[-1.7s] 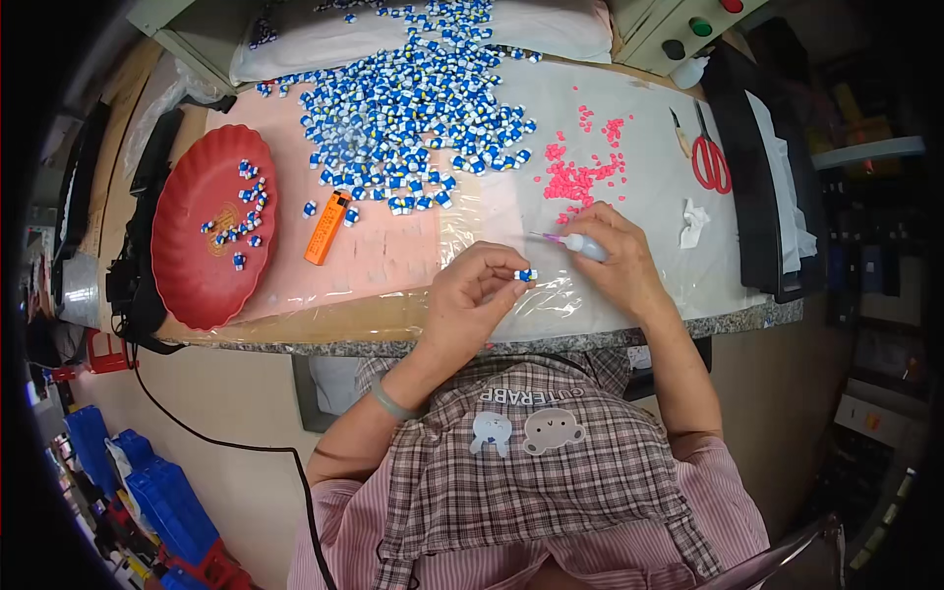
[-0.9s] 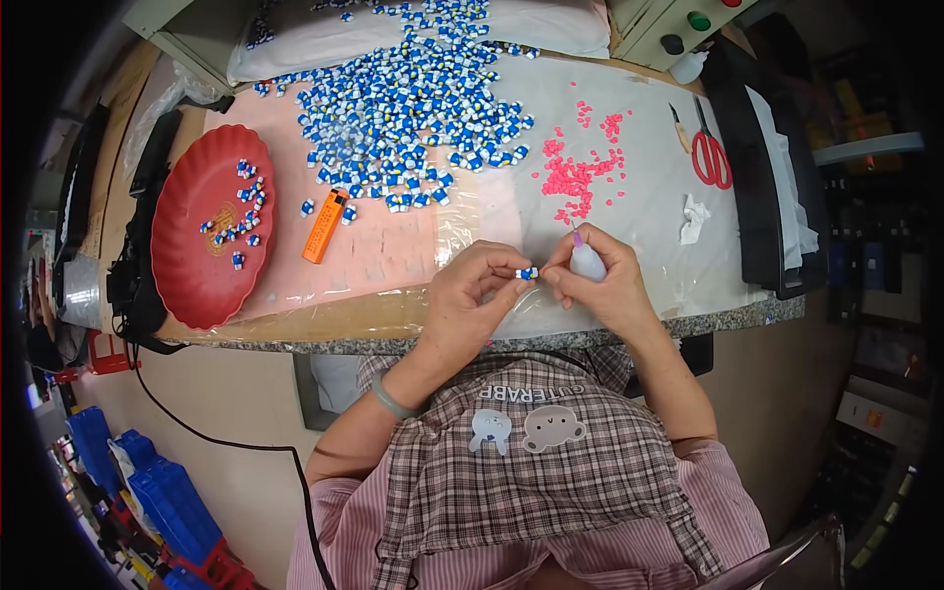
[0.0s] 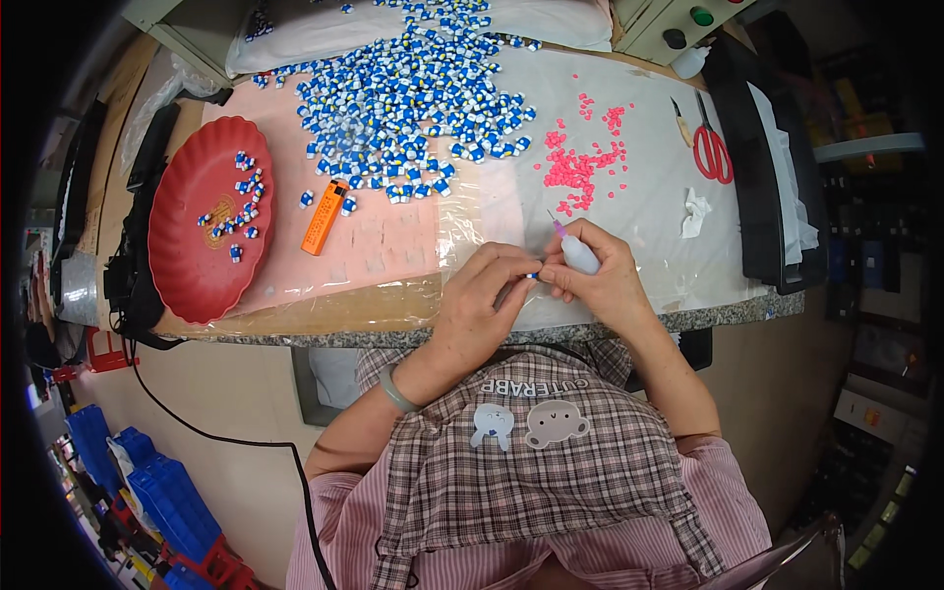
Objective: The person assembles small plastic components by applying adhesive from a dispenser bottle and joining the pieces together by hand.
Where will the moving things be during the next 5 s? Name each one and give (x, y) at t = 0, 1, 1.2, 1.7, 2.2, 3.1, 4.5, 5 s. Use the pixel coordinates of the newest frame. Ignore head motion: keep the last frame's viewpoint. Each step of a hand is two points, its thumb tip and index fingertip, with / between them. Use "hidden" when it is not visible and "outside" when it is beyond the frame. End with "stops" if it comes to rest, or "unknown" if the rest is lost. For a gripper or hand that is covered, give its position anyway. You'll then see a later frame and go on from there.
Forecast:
translucent glue bottle with purple nozzle: (578, 254) (578, 257) (592, 246) (589, 246) (590, 246) (624, 248) (634, 239) (612, 227)
small blue and white plastic piece: (531, 276) (532, 278) (513, 265) (478, 244) (445, 224) (487, 279) stops
small blue and white plastic piece: (441, 186) (441, 186) (441, 186) (449, 190) (489, 207) (523, 256) (524, 261) (525, 263)
left hand: (528, 282)/(533, 264) (527, 286)/(533, 271) (503, 261)/(516, 246) (438, 196)/(445, 179) (479, 223)/(484, 204) (519, 268)/(524, 245) (523, 277)/(524, 255) (522, 277)/(521, 256)
right hand: (542, 271)/(552, 255) (540, 280)/(551, 251) (560, 261)/(563, 238) (555, 255)/(558, 246) (562, 255)/(565, 234) (604, 252)/(622, 223) (623, 241)/(631, 210) (589, 229)/(599, 208)

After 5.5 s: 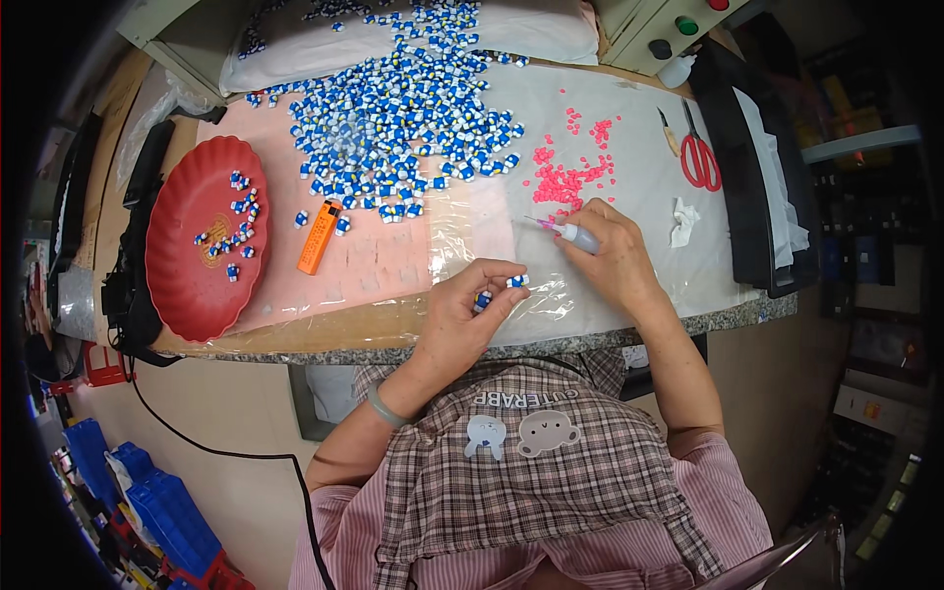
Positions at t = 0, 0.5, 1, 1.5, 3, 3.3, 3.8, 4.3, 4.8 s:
translucent glue bottle with purple nozzle: (580, 237) (569, 248) (577, 245) (576, 256) (560, 280) (562, 273) (575, 262) (590, 257) (597, 251)
small blue and white plastic piece: (438, 183) (438, 183) (438, 183) (438, 183) (438, 183) (438, 183) (444, 191) (450, 198) (480, 229)
left hand: (512, 294)/(514, 272) (509, 296)/(512, 274) (516, 293)/(515, 272) (509, 295)/(511, 273) (521, 301)/(526, 282) (518, 301)/(523, 279) (448, 209)/(439, 197) (454, 203)/(446, 195) (469, 226)/(469, 220)
right hand: (569, 239)/(570, 220) (570, 255)/(560, 232) (570, 251)/(572, 231) (572, 263)/(569, 242) (531, 293)/(542, 279) (530, 289)/(540, 268) (542, 274)/(546, 261) (558, 265)/(561, 251) (588, 255)/(587, 240)

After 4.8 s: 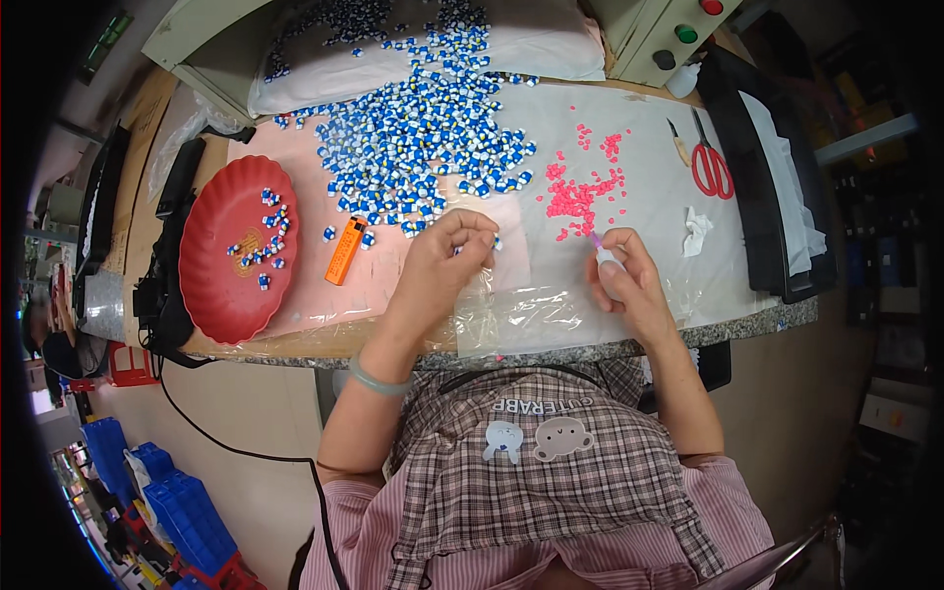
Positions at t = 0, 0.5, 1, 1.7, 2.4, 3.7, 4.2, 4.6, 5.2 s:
translucent glue bottle with purple nozzle: (608, 261) (627, 262) (613, 279) (608, 282) (654, 238) (593, 233) (606, 227) (611, 253) (586, 286)
small blue and white plastic piece: hidden (488, 291) (497, 298) (497, 299) (494, 301) (500, 301) (500, 302) (502, 302) (506, 311)
small blue and white plastic piece: (496, 242) (525, 278) (531, 283) (530, 284) (529, 285) (533, 289) (534, 290) (535, 289) (541, 295)
left hand: (486, 239)/(487, 234) (520, 284)/(529, 267) (527, 293)/(530, 274) (528, 296)/(532, 276) (527, 295)/(529, 275) (529, 302)/(534, 281) (530, 301)/(536, 282) (533, 302)/(539, 282) (538, 305)/(543, 286)
right hand: (600, 266)/(599, 251) (611, 264)/(621, 237) (607, 275)/(615, 232) (599, 280)/(611, 233) (637, 247)/(648, 221) (589, 234)/(592, 216) (591, 232)/(595, 224) (580, 266)/(582, 263) (555, 301)/(558, 277)

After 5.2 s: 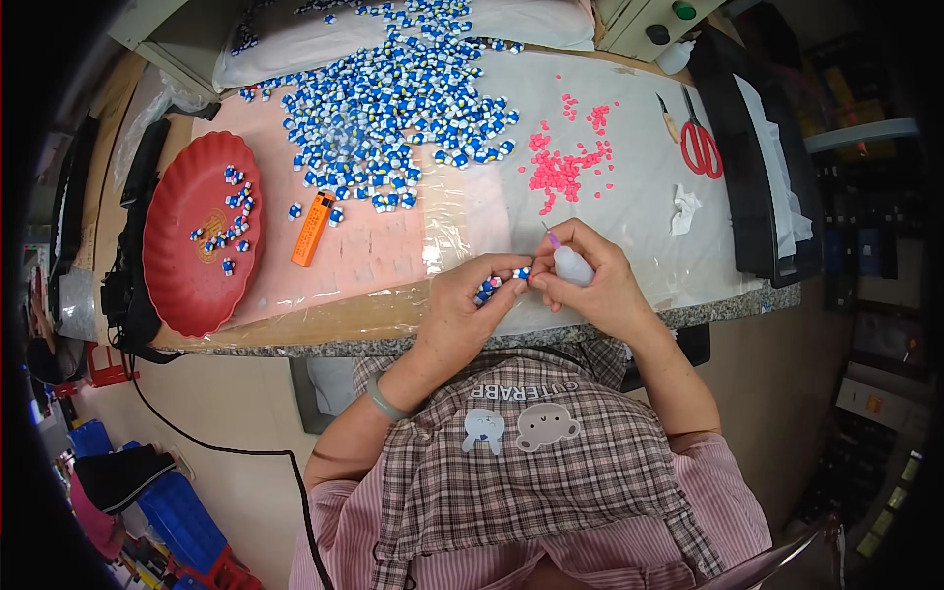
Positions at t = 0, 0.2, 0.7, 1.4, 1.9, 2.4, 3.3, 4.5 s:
translucent glue bottle with purple nozzle: (571, 264) (568, 266) (566, 255) (581, 251) (584, 250) (585, 247) (604, 253) (592, 261)
small blue and white plastic piece: (485, 291) (488, 292) (483, 286) hidden hidden hidden (464, 274) (469, 278)
small blue and white plastic piece: hidden hidden hidden hidden (476, 207) (494, 242) (506, 256) (511, 258)
left hand: (519, 284)/(525, 263) (521, 287)/(525, 263) (513, 282)/(516, 263) (480, 173)/(483, 152) (470, 209)/(474, 199) (476, 241)/(495, 234) (504, 266)/(504, 247) (507, 270)/(505, 252)
right hand: (538, 280)/(541, 254) (536, 281)/(541, 252) (531, 270)/(542, 237) (547, 260)/(551, 250) (555, 259)/(559, 243) (578, 246)/(572, 229) (593, 253)/(606, 207) (582, 260)/(601, 205)

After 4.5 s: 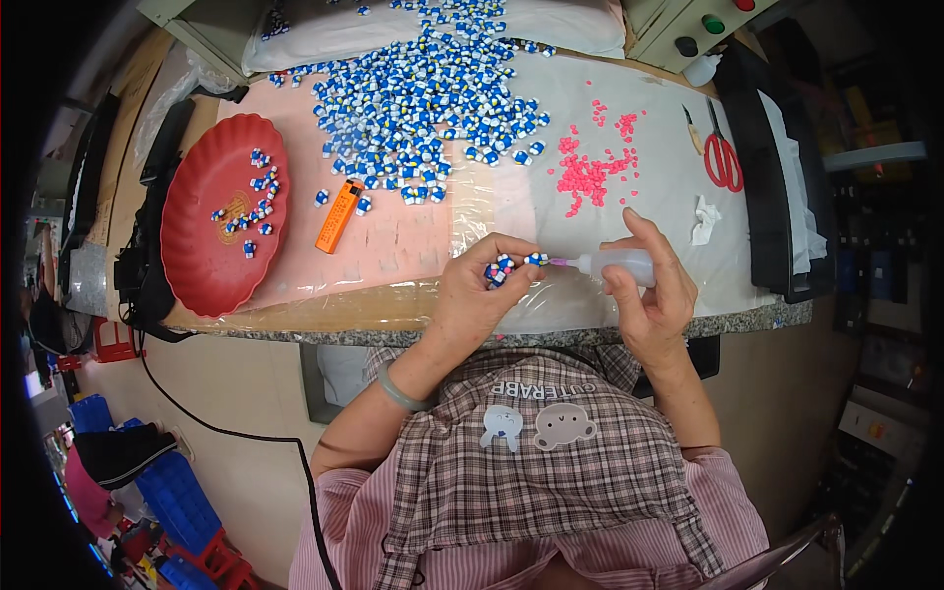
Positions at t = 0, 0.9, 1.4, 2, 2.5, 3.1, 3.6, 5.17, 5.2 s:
translucent glue bottle with purple nozzle: (618, 265) (617, 229) (602, 213) (608, 197) (609, 201) (618, 196) (614, 191) (611, 265) (611, 266)
small blue and white plastic piece: (494, 276) (489, 274) hidden hidden hidden hidden hidden (511, 287) (512, 288)
small blue and white plastic piece: (504, 263) (499, 262) hidden hidden hidden hidden hidden (521, 274) (522, 275)
left hand: (532, 270)/(531, 252) (528, 270)/(527, 255) (542, 273)/(537, 256) (545, 268)/(545, 251) (544, 270)/(546, 251) (543, 266)/(543, 244) (544, 262)/(544, 240) (547, 280)/(548, 260) (547, 280)/(549, 261)
right hand: (608, 264)/(630, 211) (598, 231)/(603, 208) (602, 216)/(592, 199) (599, 202)/(599, 191) (600, 204)/(598, 194) (592, 203)/(594, 201) (586, 199)/(584, 195) (575, 278)/(583, 254) (574, 279)/(583, 255)

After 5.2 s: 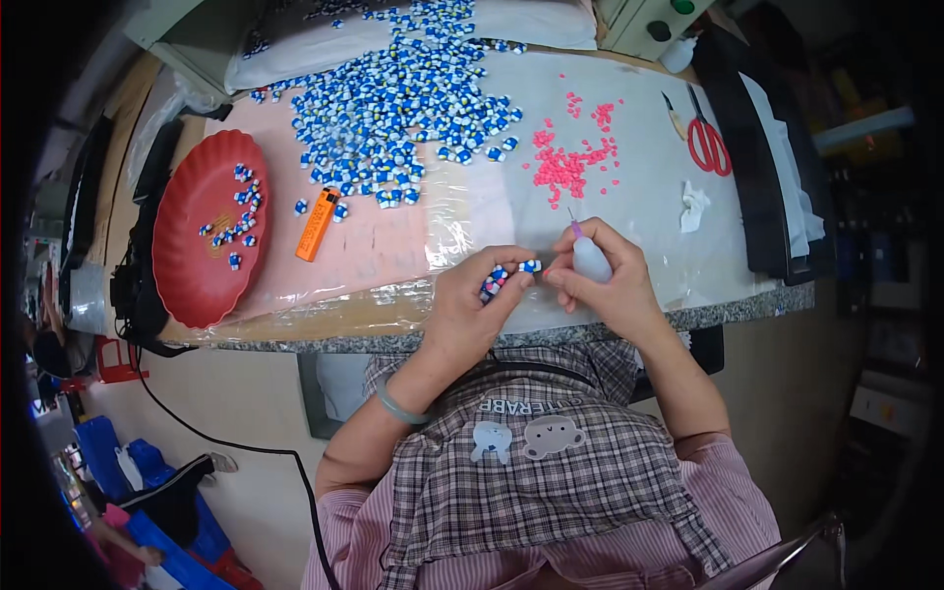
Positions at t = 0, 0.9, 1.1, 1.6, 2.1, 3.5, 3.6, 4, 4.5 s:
translucent glue bottle with purple nozzle: (590, 258) (579, 260) (575, 255) (592, 242) (587, 240) (626, 264) (624, 266) (618, 270) (628, 264)
small blue and white plastic piece: (529, 265) (531, 283) (526, 277) hidden hidden (496, 275) stops
small blue and white plastic piece: (410, 195) (410, 195) (410, 195) (410, 195) (425, 204) (528, 269) stops
left hand: (524, 278)/(525, 259) (526, 291)/(528, 274) (521, 287)/(526, 269) (408, 223)/(420, 235) (427, 211)/(416, 204) (525, 285)/(523, 268) stops
right hand: (552, 275)/(560, 249) (543, 284)/(546, 246) (537, 283)/(542, 241) (560, 253)/(557, 239) (555, 252)/(552, 242) (623, 262)/(632, 212) (621, 264)/(631, 213) (613, 269)/(627, 215) (621, 263)/(636, 214)

